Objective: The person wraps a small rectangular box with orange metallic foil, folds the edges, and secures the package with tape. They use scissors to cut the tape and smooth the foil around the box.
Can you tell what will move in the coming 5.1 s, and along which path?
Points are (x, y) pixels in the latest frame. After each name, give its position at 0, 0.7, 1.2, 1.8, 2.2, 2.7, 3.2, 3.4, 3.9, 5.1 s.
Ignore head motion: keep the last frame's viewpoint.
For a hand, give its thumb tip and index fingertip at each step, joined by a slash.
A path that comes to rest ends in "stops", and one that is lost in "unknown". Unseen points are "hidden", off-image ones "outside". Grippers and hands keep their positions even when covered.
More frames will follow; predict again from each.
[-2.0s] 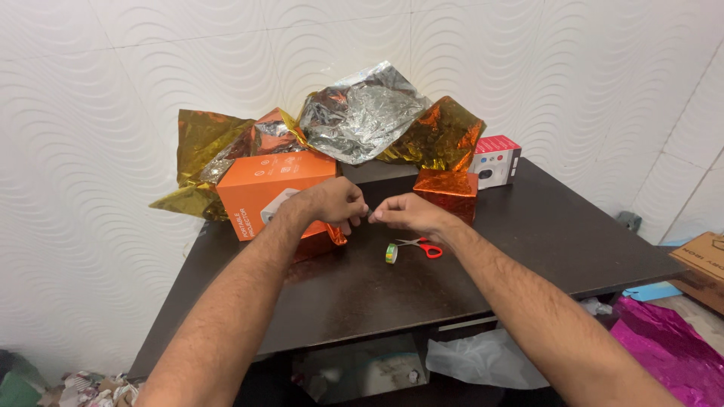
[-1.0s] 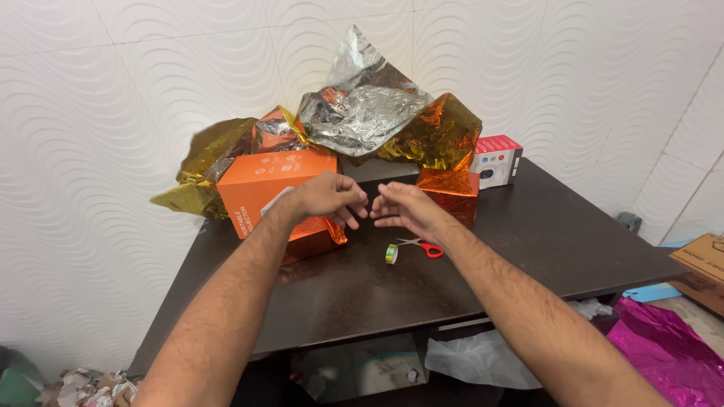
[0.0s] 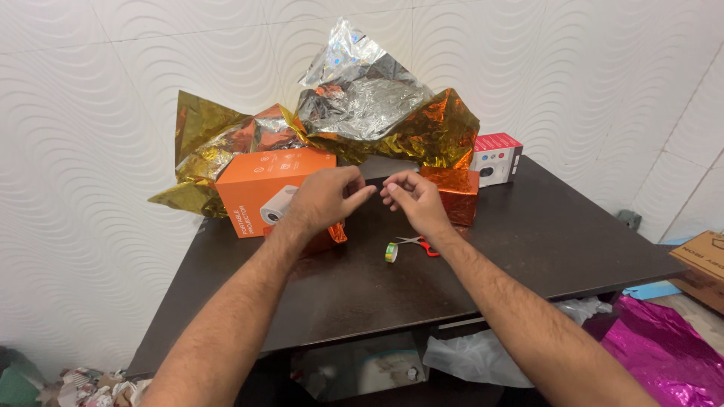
slim box wrapped in orange foil: (317, 237) (317, 237) (317, 237) (317, 237) (317, 237) (304, 235) (306, 232) (315, 232) (327, 226) (335, 226)
small strip of clear tape: (379, 184) (371, 186) (369, 195) (361, 216) (357, 219) (363, 214) (351, 210) (343, 205) (337, 211) hidden
left hand: (373, 193)/(356, 191) (368, 190)/(355, 184) (359, 190)/(360, 195) (346, 208)/(353, 217) (333, 212)/(344, 221) (295, 240)/(266, 215) (301, 243)/(279, 196) (324, 233)/(304, 185) (330, 225)/(318, 205) (330, 215)/(330, 202)
right hand: (392, 185)/(387, 185) (373, 191)/(371, 196) (381, 195)/(375, 203) (374, 213)/(372, 222) (369, 220)/(370, 227) (375, 217)/(376, 225) (364, 213)/(358, 217) (359, 205)/(351, 213) (359, 208)/(352, 215) (351, 203)/(346, 202)

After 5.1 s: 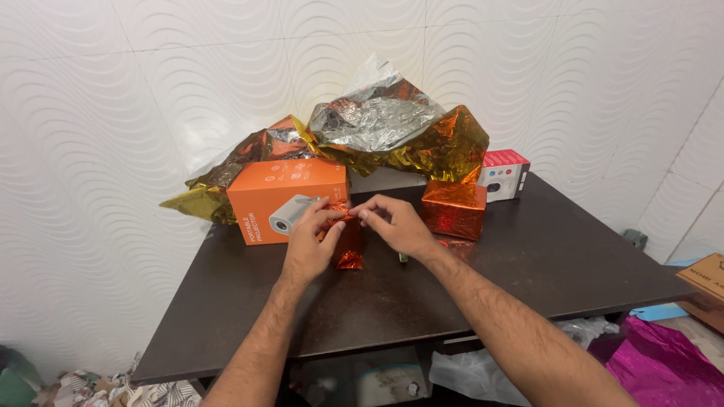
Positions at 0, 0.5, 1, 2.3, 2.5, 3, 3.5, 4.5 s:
left hand: (341, 225)/(341, 213) (346, 225)/(347, 215) (352, 224)/(352, 214) (355, 224)/(354, 217) (355, 225)/(355, 216) (351, 224)/(337, 195) (349, 228)/(344, 208) (341, 223)/(338, 208)
right hand: (363, 214)/(357, 213) (363, 202)/(365, 195) (363, 210)/(362, 205) (366, 217)/(358, 211) (369, 217)/(358, 210) (367, 216)/(355, 211) (365, 220)/(355, 211) (359, 239)/(353, 214)

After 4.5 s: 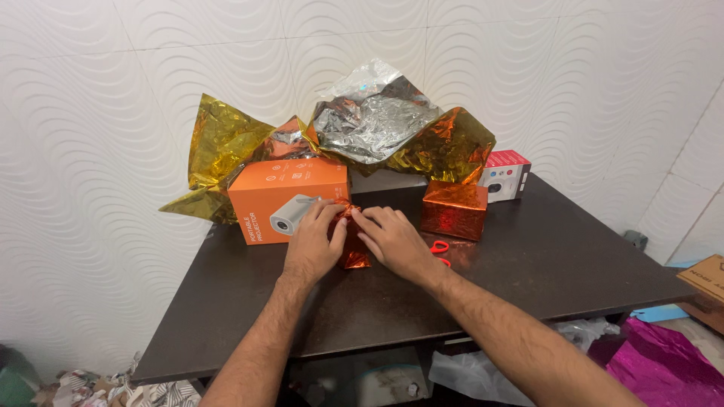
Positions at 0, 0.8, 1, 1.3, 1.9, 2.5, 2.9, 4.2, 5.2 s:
slim box wrapped in orange foil: (353, 237) (355, 238) (354, 239) (351, 240) (352, 244) (348, 225) (359, 221) (364, 244) (365, 247)
left hand: (343, 221)/(339, 206) (356, 219)/(347, 207) (353, 223)/(345, 203) (349, 220)/(340, 205) (316, 224)/(324, 222) (293, 227)/(293, 222) (326, 231)/(321, 219) (361, 243)/(352, 212) (366, 242)/(363, 225)
right hand: (360, 237)/(354, 213) (367, 222)/(362, 207) (367, 223)/(363, 204) (366, 227)/(363, 204) (357, 243)/(362, 215) (389, 204)/(394, 202) (373, 228)/(391, 206) (373, 247)/(380, 214) (374, 244)/(371, 223)

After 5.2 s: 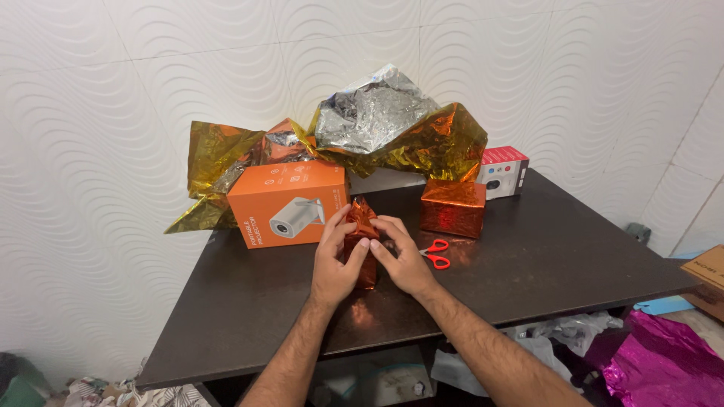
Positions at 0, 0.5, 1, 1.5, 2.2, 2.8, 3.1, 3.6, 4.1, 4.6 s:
left hand: (364, 242)/(360, 225) (360, 231)/(355, 223) (355, 224)/(350, 217) (351, 220)/(348, 209) (355, 221)/(353, 214) (353, 225)/(354, 220) stops
right hand: (372, 244)/(369, 223) (378, 239)/(367, 218) (368, 228)/(365, 215) (371, 222)/(376, 200) (367, 219)/(367, 214) (366, 220)/(366, 217) (368, 223)/(364, 220) (369, 227)/(362, 221) (365, 223)/(365, 215) (370, 225)/(366, 223)

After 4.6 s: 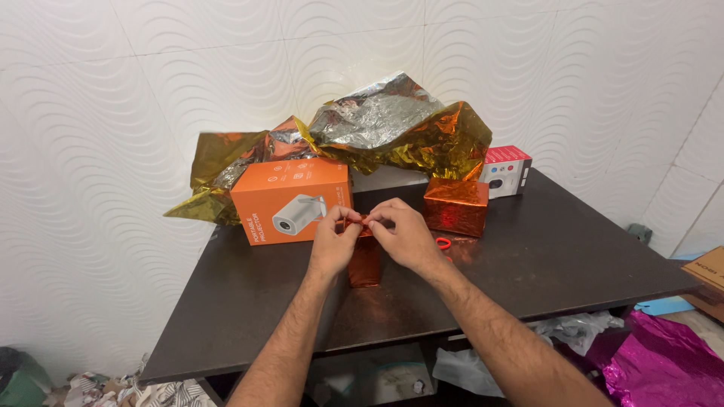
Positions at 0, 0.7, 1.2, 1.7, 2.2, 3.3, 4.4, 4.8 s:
left hand: (359, 223)/(358, 220) (349, 225)/(353, 219) (344, 225)/(353, 226) (348, 217)/(356, 226) (356, 234)/(359, 224) (365, 237)/(363, 218) (349, 223)/(342, 215) (363, 236)/(360, 223)
right hand: (373, 224)/(369, 222) (367, 240)/(365, 223) (366, 241)/(366, 230) (368, 240)/(367, 230) (374, 241)/(373, 231) (380, 220)/(370, 211) stops

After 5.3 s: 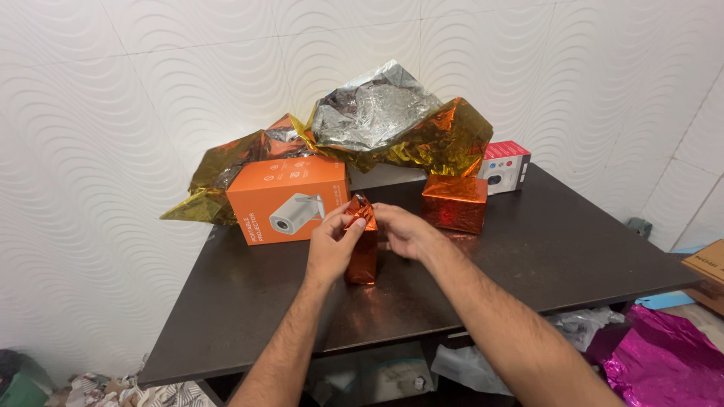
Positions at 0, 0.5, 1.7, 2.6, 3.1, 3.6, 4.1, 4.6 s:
left hand: (360, 222)/(363, 225) (357, 224)/(343, 199) (353, 217)/(351, 203) (354, 220)/(355, 214) stops

